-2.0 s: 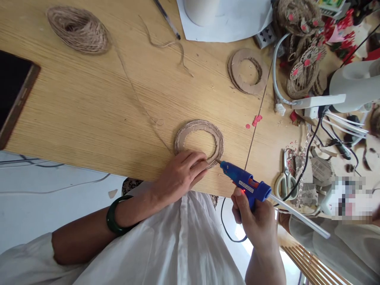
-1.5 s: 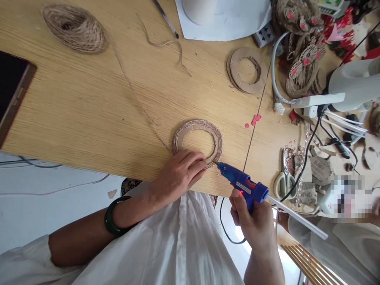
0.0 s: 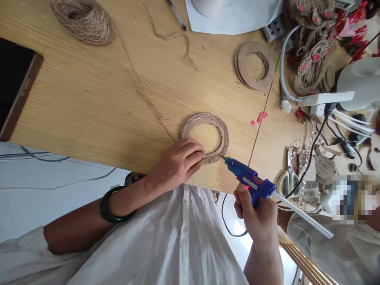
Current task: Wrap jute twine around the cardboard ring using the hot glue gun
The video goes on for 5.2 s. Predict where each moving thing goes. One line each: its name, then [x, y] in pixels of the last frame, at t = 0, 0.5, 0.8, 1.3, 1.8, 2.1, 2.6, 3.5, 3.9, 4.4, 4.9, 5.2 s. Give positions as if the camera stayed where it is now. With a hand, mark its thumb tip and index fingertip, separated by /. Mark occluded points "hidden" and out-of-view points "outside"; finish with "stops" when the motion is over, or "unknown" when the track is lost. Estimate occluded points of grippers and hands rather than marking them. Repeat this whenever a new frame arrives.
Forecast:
blue hot glue gun: [250, 180] [248, 181] [245, 183] [242, 183] [243, 182] [240, 182] [244, 180] [248, 181] [248, 181] [249, 180] [251, 183] [246, 183]
right hand: [240, 183]/[241, 200] [235, 187]/[236, 200] [231, 191]/[235, 205] [230, 190]/[235, 206] [231, 186]/[232, 195] [230, 186]/[232, 195] [229, 188]/[231, 198] [234, 186]/[237, 202] [233, 186]/[238, 202] [233, 186]/[235, 200] [237, 187]/[239, 204] [234, 188]/[233, 201]

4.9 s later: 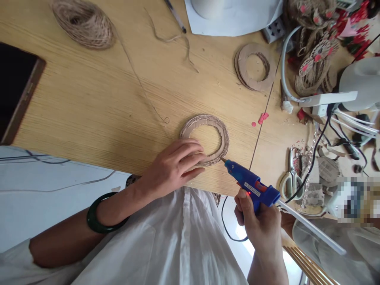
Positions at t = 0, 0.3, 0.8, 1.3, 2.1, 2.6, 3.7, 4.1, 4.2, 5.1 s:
blue hot glue gun: [254, 186] [248, 185] [256, 189] [255, 190] [248, 187] [251, 188] [239, 193] [258, 193] [256, 190] [248, 189]
twine-wrapped cardboard ring: [204, 140] [202, 142] [207, 148] [204, 144] stops
left hand: [204, 166]/[208, 158] [198, 164]/[203, 162] [204, 172]/[206, 169] [197, 166]/[200, 168] [204, 168]/[205, 169] [203, 170]/[208, 165] [206, 172]/[208, 167] [204, 171]/[208, 166] [203, 171]/[209, 166] [205, 172]/[211, 168]
right hand: [239, 190]/[241, 207] [236, 191]/[235, 203] [243, 193]/[246, 213] [242, 195]/[244, 213] [236, 193]/[237, 208] [239, 193]/[240, 207] [232, 197]/[237, 212] [240, 196]/[240, 204] [241, 195]/[242, 205] [235, 194]/[237, 206]

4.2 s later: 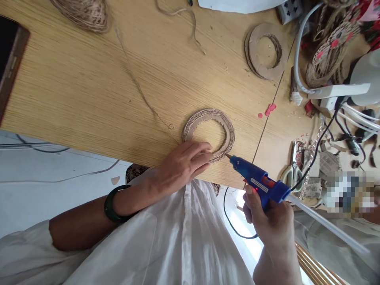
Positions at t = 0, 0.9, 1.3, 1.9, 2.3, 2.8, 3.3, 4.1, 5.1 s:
blue hot glue gun: [260, 182] [252, 181] [262, 178] [250, 179] [250, 178] [246, 180] [242, 185] [253, 182] [252, 177]
left hand: [208, 163]/[214, 158] [210, 164]/[215, 160] [215, 161]/[220, 157] [211, 158]/[213, 153] [212, 160]/[213, 154] [206, 159]/[207, 154] [205, 159]/[207, 154] [204, 159]/[209, 153] [204, 160]/[211, 157]
right hand: [246, 187]/[246, 197] [239, 186]/[240, 197] [246, 183]/[246, 196] [238, 185]/[239, 199] [236, 185]/[237, 195] [235, 186]/[240, 200] [232, 187]/[235, 198] [238, 187]/[240, 200] [237, 183]/[240, 197]

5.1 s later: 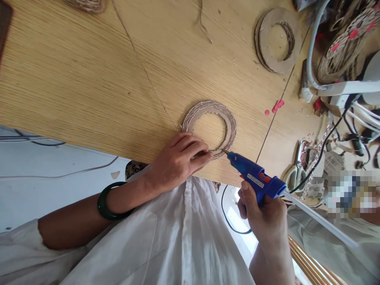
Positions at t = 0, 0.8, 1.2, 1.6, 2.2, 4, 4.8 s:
blue hot glue gun: [257, 177] [263, 180] [266, 176] [274, 145] [276, 154] [338, 185] [338, 185]
ball of jute twine: [87, 4] [87, 4] [87, 4] [87, 4] outside [93, 21] [111, 8]
left hand: [208, 158]/[214, 156] [216, 158]/[223, 143] [206, 152]/[219, 141] [139, 67]/[138, 44] [116, 18]/outside [112, 39]/[117, 12] [125, 18]/outside
right hand: [241, 183]/[244, 197] [245, 185]/[245, 198] [247, 178]/[246, 191] [262, 154]/[273, 147] [270, 158]/[284, 146] [283, 110]/[297, 100] [263, 77]/[244, 96]

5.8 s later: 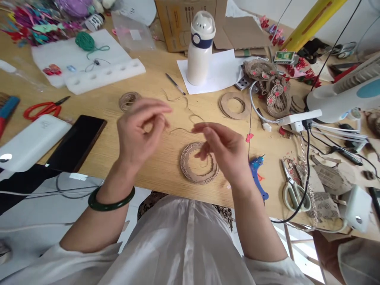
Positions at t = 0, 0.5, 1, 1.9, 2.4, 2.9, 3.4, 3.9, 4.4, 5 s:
blue hot glue gun: [256, 173] [256, 173] [256, 172] [223, 156] [230, 149] [240, 153] [271, 161] [265, 190] [243, 195] [234, 190]
twine-wrapped cardboard ring: [199, 162] [199, 162] [202, 162] [197, 163] [212, 151] [216, 156] [223, 161] [211, 158] [201, 161] [200, 162]
left hand: [158, 112]/[165, 107] [187, 157]/[196, 152] [212, 172]/[216, 170] [205, 183]/[212, 179] [153, 161]/[157, 161] [165, 125]/[168, 120] [185, 139]/[191, 115] [211, 177]/[212, 172] [211, 179]/[211, 172] [208, 182]/[209, 177]
right hand: [200, 132]/[189, 132] [244, 164]/[238, 161] [253, 186]/[258, 174] [211, 169]/[211, 165] [223, 160]/[222, 156] [231, 166]/[232, 165] [250, 171]/[247, 168] [252, 193]/[249, 193] [235, 199]/[234, 208] [226, 196]/[235, 217]

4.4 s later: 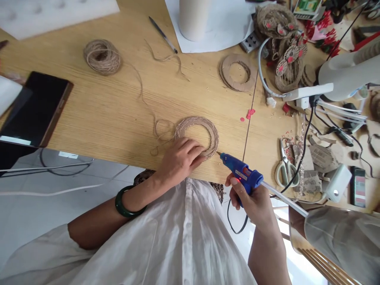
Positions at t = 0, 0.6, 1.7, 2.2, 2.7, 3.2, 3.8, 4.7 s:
blue hot glue gun: [242, 173] [235, 168] [238, 170] [237, 170] [234, 168] [234, 170] [239, 168] [231, 171]
left hand: [207, 157]/[207, 150] [204, 159]/[204, 155] [204, 160]/[205, 156] [203, 160]/[204, 157] [203, 159]/[204, 157] [203, 159]/[205, 157] [202, 159]/[204, 150] [200, 158]/[202, 153]
right hand: [231, 176]/[229, 185] [222, 173]/[230, 193] [224, 174]/[227, 191] [224, 174]/[227, 193] [221, 172]/[226, 191] [222, 174]/[226, 191] [224, 172]/[228, 189] [220, 175]/[232, 196]

